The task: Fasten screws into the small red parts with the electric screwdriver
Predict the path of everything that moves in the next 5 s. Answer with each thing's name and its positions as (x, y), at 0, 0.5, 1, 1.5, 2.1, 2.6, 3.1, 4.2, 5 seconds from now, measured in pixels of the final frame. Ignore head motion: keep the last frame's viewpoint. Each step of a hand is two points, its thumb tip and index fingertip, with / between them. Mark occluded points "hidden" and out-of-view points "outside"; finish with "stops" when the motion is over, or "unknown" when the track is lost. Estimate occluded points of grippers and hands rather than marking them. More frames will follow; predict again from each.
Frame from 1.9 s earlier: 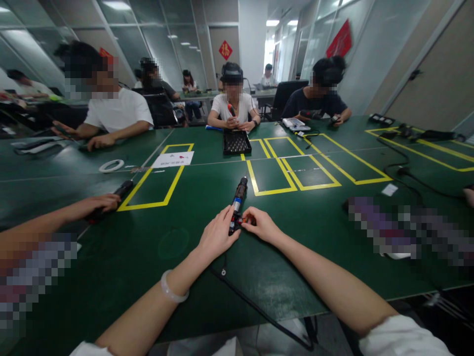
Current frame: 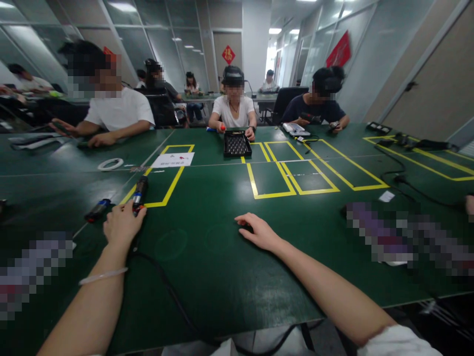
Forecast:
small red part: (137, 210) (137, 202) (239, 225) (237, 228) (237, 229) (237, 231) hidden hidden hidden
left hand: (147, 209)/(133, 203) (148, 203)/(143, 202) (235, 226)/(240, 215) (237, 233)/(241, 217) (237, 234)/(238, 231) (236, 234)/(236, 233) (237, 235)/(234, 235) (235, 233)/(230, 235) (236, 231)/(233, 233)
right hand: (241, 231)/(235, 222) (241, 232)/(234, 222) (240, 233)/(234, 220) (240, 231)/(238, 227) (239, 234)/(239, 230) (240, 235)/(239, 231) (238, 234)/(239, 233) (239, 233)/(236, 230) (238, 233)/(239, 229)

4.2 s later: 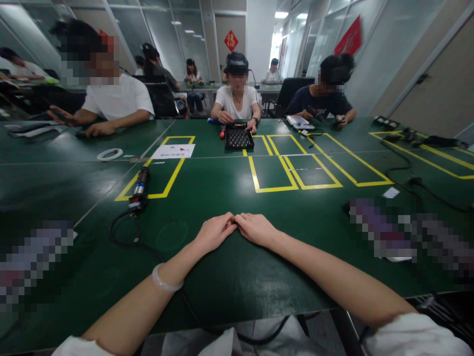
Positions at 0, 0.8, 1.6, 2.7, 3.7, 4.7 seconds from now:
left hand: (236, 226)/(231, 228) (237, 224)/(234, 225) (237, 225)/(235, 223) (234, 219)/(235, 218) (233, 222)/(237, 227) (236, 222)/(237, 219)

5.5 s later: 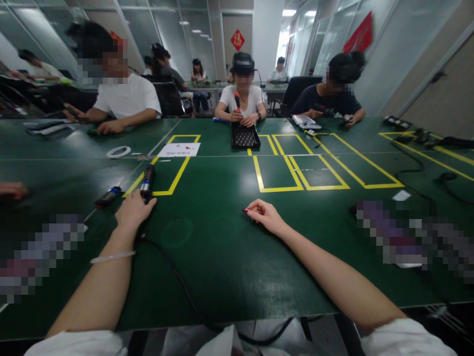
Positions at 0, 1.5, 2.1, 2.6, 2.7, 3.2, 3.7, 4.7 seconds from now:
black and blue electric screwdriver: (147, 185) (241, 198) (241, 197) (225, 188) (212, 183) (140, 183) (140, 184) (139, 187)
small red part: (245, 211) (245, 216) (239, 216) (220, 204) (207, 199) hidden hidden (245, 214)
left hand: (158, 198)/(142, 193) (242, 223)/(241, 203) (242, 218)/(238, 199) (224, 205)/(220, 189) (212, 200)/(207, 185) (145, 197)/(133, 193) unknown
right hand: (247, 213)/(249, 211) (245, 219)/(246, 215) (246, 220)/(240, 216) (246, 222)/(240, 214) (246, 221)/(240, 215) (246, 221)/(241, 217) (246, 220)/(241, 217) (247, 218)/(246, 213)

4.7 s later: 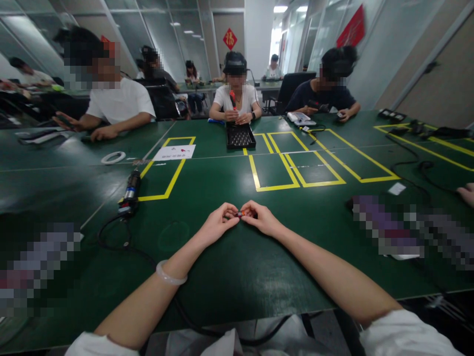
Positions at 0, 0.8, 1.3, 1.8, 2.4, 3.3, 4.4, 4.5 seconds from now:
black and blue electric screwdriver: (130, 193) (130, 193) (130, 193) (130, 192) (201, 192) (235, 198) (174, 189) (160, 188)
small red part: (240, 215) (239, 214) (239, 215) (238, 216) (239, 215) (235, 219) (168, 204) (156, 204)
left hand: (239, 218)/(238, 213) (239, 216)/(239, 214) (198, 197)/(193, 188) (140, 208)/(129, 202) (208, 213)/(200, 197) (236, 223)/(234, 202) (177, 202)/(168, 191) (165, 202)/(155, 193)

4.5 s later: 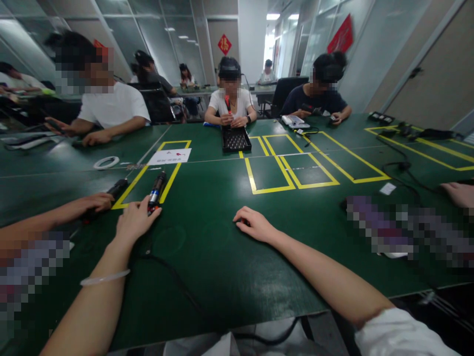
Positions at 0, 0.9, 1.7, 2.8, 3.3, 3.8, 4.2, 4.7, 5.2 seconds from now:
black and blue electric screwdriver: (156, 194) (133, 199) (133, 199) (133, 199) (133, 199) (156, 198) (171, 197) (228, 202) (231, 204)
small red part: (151, 210) (166, 201) (237, 220) stops
left hand: (160, 207)/(150, 198) (166, 199)/(164, 197) (236, 223)/(236, 216) (235, 223)/(235, 219) (192, 201)/(188, 187) unknown

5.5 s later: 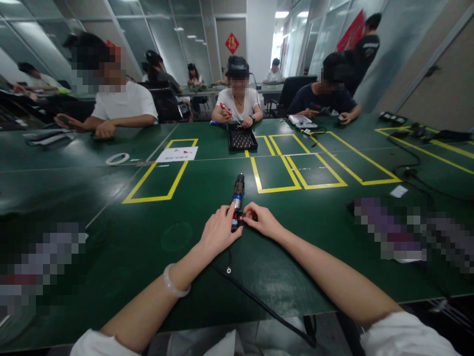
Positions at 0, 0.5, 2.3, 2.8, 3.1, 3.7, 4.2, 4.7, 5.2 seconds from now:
black and blue electric screwdriver: (238, 201) (238, 199) (142, 192) stops
small red part: (241, 218) (239, 219) (135, 203) (225, 220) (240, 227) (240, 221) stops
left hand: (240, 226)/(237, 205) (241, 220)/(236, 201) (145, 204)/(138, 204) (225, 220)/(229, 207) (240, 226)/(244, 208) (240, 225)/(241, 216) (239, 222)/(241, 217) (240, 225)/(242, 220) (236, 220)/(236, 218)
right hand: (243, 220)/(244, 217) (244, 221)/(242, 219) (244, 222)/(241, 219) (244, 224)/(240, 218) (243, 229)/(241, 226) (241, 226)/(242, 222) stops

